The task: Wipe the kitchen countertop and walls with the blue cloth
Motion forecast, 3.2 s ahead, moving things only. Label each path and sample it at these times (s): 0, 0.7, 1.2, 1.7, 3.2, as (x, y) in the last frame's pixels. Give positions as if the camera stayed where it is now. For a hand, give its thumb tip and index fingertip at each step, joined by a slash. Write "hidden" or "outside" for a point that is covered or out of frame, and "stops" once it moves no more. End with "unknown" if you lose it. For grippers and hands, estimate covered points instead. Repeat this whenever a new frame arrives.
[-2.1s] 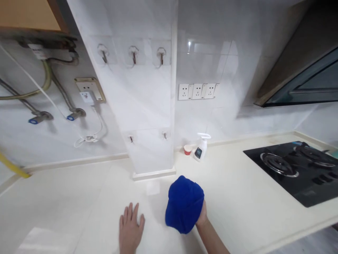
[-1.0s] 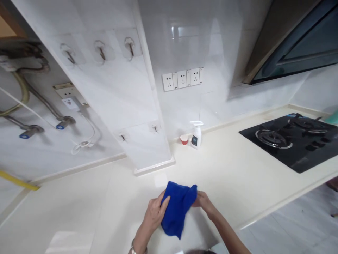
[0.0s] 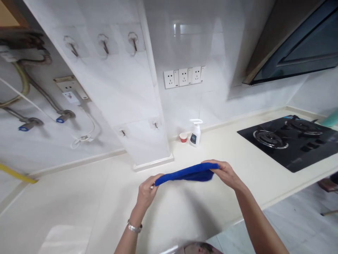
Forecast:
blue cloth: (187, 173) (194, 198) (197, 191) (183, 179) (226, 176)
left hand: (157, 182)/(162, 175) (167, 192)/(168, 193) outside outside outside
right hand: (208, 167)/(202, 164) (216, 186)/(217, 181) (193, 195)/(187, 184) (177, 180)/(178, 171) (219, 176)/(220, 167)

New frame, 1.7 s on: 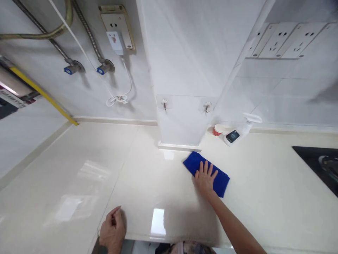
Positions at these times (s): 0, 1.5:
blue cloth: (206, 174) (259, 191)
right hand: (199, 171)/(202, 162) (249, 187)/(252, 178)

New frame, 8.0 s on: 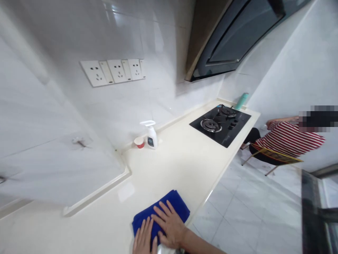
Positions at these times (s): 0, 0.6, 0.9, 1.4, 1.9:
blue cloth: (161, 217) (190, 188) (184, 188) (128, 208) outside
left hand: (151, 237)/(151, 223) (186, 198)/(188, 186) (178, 199)/(179, 186) (120, 228)/(118, 213) outside
right hand: (157, 237)/(151, 215) (195, 188)/(196, 177) (186, 185)/(188, 175) (129, 205)/(131, 190) outside

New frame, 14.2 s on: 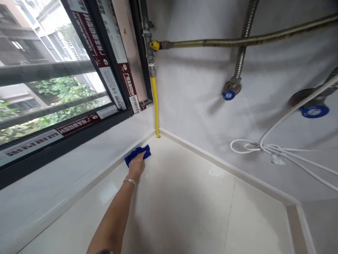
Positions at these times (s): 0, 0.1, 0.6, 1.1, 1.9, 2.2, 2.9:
blue cloth: (138, 155) (140, 158) (162, 176) (159, 176) (170, 168) (175, 171) (162, 149)
left hand: (141, 162)/(145, 152) (144, 167)/(149, 157) (144, 180)/(143, 172) (143, 186)/(147, 179) (143, 188)/(148, 183) (144, 187)/(150, 184) (146, 188)/(153, 186)

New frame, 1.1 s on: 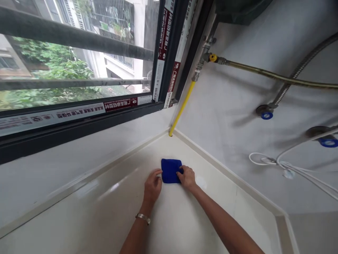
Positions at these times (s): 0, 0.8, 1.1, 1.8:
blue cloth: (172, 171) (192, 164) (185, 169) (172, 146)
left hand: (158, 178)/(162, 172) (158, 179)/(162, 176) (160, 178)/(164, 176) (161, 179)/(166, 179)
right hand: (178, 171)/(179, 168) (200, 137)/(198, 135) (186, 165)/(188, 158) (171, 143)/(171, 138)

